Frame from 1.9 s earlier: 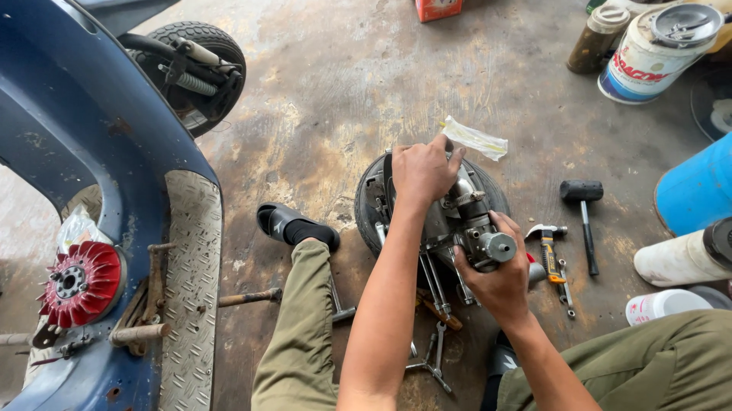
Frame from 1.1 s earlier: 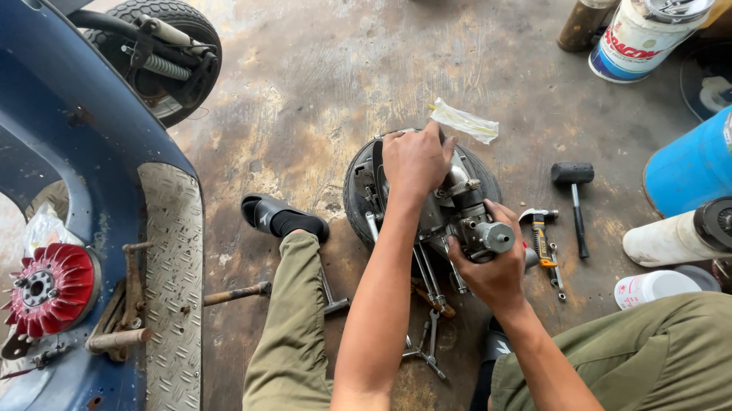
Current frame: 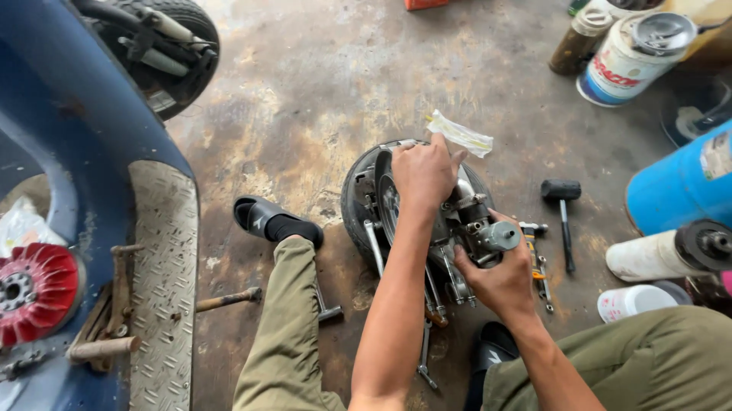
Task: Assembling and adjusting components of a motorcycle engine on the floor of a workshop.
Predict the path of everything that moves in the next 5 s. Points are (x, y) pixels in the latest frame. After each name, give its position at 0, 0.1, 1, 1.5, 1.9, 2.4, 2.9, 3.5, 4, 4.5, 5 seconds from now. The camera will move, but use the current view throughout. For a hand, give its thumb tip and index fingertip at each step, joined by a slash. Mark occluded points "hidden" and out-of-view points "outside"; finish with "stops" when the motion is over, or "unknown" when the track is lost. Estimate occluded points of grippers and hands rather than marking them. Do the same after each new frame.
silver scooter engine with carburetor: (450, 215) (453, 214) (455, 214) (455, 215) (453, 216) (449, 214) (454, 211) (457, 214) (462, 224) (457, 218) (450, 224)
left hand: (465, 155)/(440, 154) (464, 155)/(439, 154) (461, 154)/(438, 154) (458, 153)/(438, 154) (456, 157)/(433, 159) (453, 162)/(425, 162) (452, 163)/(426, 163) (455, 164)/(426, 165) (458, 143)/(435, 159) (421, 153)/(430, 147) (422, 154)/(431, 158)
right hand: (457, 252)/(487, 210) (456, 250)/(486, 208) (457, 246)/(485, 204) (463, 248)/(490, 207) (460, 255)/(518, 200) (441, 267)/(494, 228) (451, 258)/(507, 227) (456, 252)/(500, 225) (471, 280)/(524, 229) (517, 261)/(509, 263) (443, 290)/(463, 286)

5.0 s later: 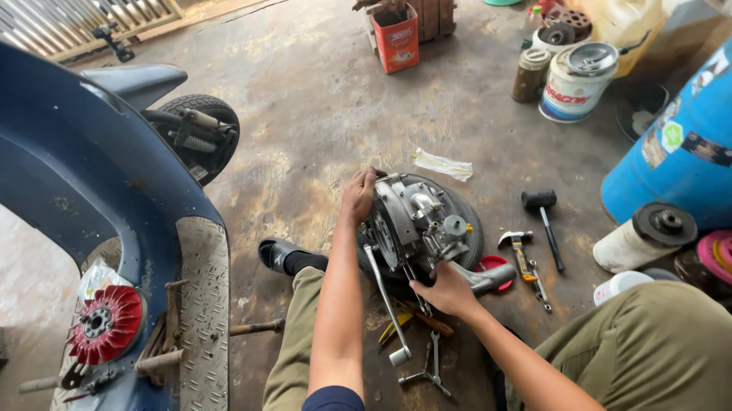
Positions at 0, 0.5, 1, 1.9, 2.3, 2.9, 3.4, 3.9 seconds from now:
silver scooter engine with carburetor: (409, 221) (410, 217) (421, 214) (432, 226) (426, 226) (391, 206) (398, 217) (406, 217)
left hand: (375, 170)/(386, 173) (368, 171)/(381, 170) (373, 163)/(385, 169) (373, 189)/(392, 196) (351, 198)/(373, 209) (332, 247)/(352, 226) (339, 236)/(357, 222) (339, 232)/(343, 237)
right hand: (412, 277)/(433, 274) (487, 248)/(478, 254) (476, 249)/(484, 279) (509, 251)/(518, 272) (518, 213)/(532, 229) (463, 137)/(484, 150) (478, 144)/(499, 155) (480, 166)/(502, 167)

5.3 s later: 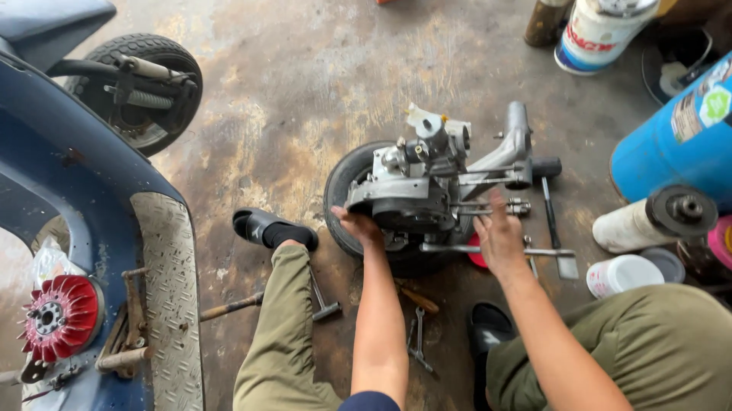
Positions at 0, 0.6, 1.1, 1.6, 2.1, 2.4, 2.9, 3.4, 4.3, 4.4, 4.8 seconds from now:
silver scooter engine with carburetor: (412, 194) (406, 184) (361, 181) (366, 188) (369, 186) (365, 191) (365, 197) (364, 213) stops
Y-shaped three-way socket wrench: (412, 351) (412, 351) (412, 351) (412, 351) (412, 351) (412, 351) (412, 351) (412, 351) (391, 361) (386, 362) (330, 333)
left hand: (332, 202)/(349, 195) (338, 198)/(350, 187) (291, 216)/(300, 220) (302, 211)/(319, 211) (309, 214)/(320, 215) (306, 219)/(317, 216) (288, 224)/(306, 208) (238, 275)/(260, 260) (398, 345)/(397, 345) (394, 347)/(390, 341) (338, 318)/(328, 306)
right hand: (500, 189)/(496, 199) (493, 180)/(487, 182) (446, 173)/(439, 171) (448, 176)/(430, 173) (445, 187)/(440, 197) (466, 198)/(474, 200) (455, 192)/(455, 187) (440, 208)/(431, 211) (422, 322)/(428, 313) (419, 319)/(424, 307) (401, 309)/(404, 296)

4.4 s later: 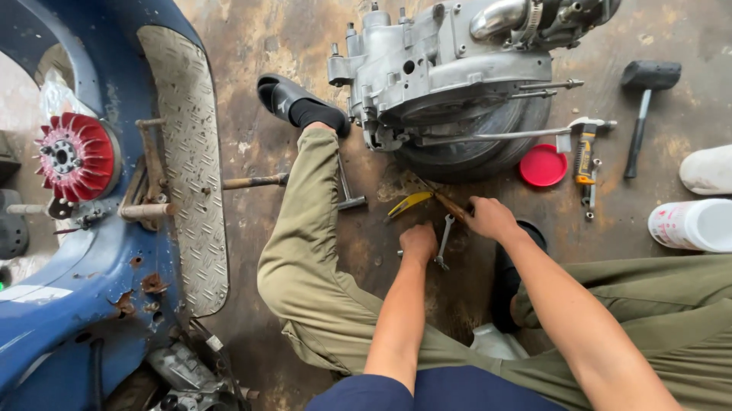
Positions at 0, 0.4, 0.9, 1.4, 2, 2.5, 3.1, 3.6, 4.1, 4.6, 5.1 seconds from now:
silver scooter engine with carburetor: (443, 63) (443, 63) (443, 63) (443, 63) (443, 63) (443, 63) (443, 63) (443, 63) (458, 51) (447, 48) (435, 71)
Y-shaped three-way socket wrench: (421, 252) (367, 216) (362, 208) (416, 196) (466, 208) (475, 207) (472, 220) (462, 213) stops
T-shaped metal socket wrench: (349, 198) (355, 193) (364, 189) (434, 199) (483, 202) (489, 201) (480, 209) stops
left hand: (428, 241)/(424, 235) (376, 203)/(367, 190) (375, 201)/(376, 196) (435, 185)/(425, 197) (493, 190)/(473, 199) (502, 191)/(479, 201) (474, 201)/(463, 210) (462, 174)/(453, 176) (425, 58)/(417, 65) (403, 100)/(406, 102) (397, 116)/(399, 119)
right hand: (465, 216)/(472, 206) (451, 201)/(456, 189) (454, 200)/(455, 187) (440, 215)/(436, 193) (581, 76)/(565, 85) (556, 79)/(547, 90) (498, 174)/(497, 181) (529, 141)/(520, 150) (521, 109)/(521, 105) (541, 103)/(517, 95) (534, 99)/(508, 108)

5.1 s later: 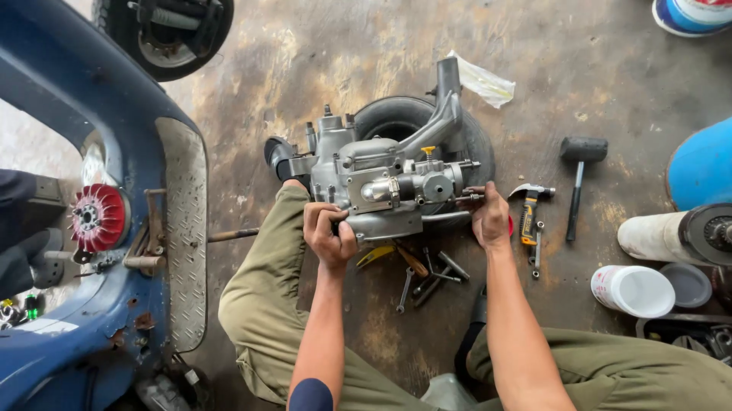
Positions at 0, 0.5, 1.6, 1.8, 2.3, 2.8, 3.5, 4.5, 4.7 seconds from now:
silver scooter engine with carburetor: (372, 185) (369, 192) (369, 197) (369, 199) (365, 202) (364, 201) (360, 207) (360, 199) (361, 200)
left hand: (342, 220)/(347, 219) (341, 228)/(345, 227) (341, 233)/(344, 231) (337, 235)/(342, 232) (331, 240)/(335, 237) (330, 239)/(335, 236) (329, 243)/(333, 239) (335, 231)/(339, 229) (328, 222)/(338, 221)
right hand: (493, 182)/(471, 188) (481, 184)/(469, 192) (487, 188)/(469, 192) (485, 188)/(469, 194) (484, 186)/(462, 194) (489, 179)/(463, 188) (479, 173)/(471, 165) (491, 176)/(484, 177) (515, 195)/(530, 196)

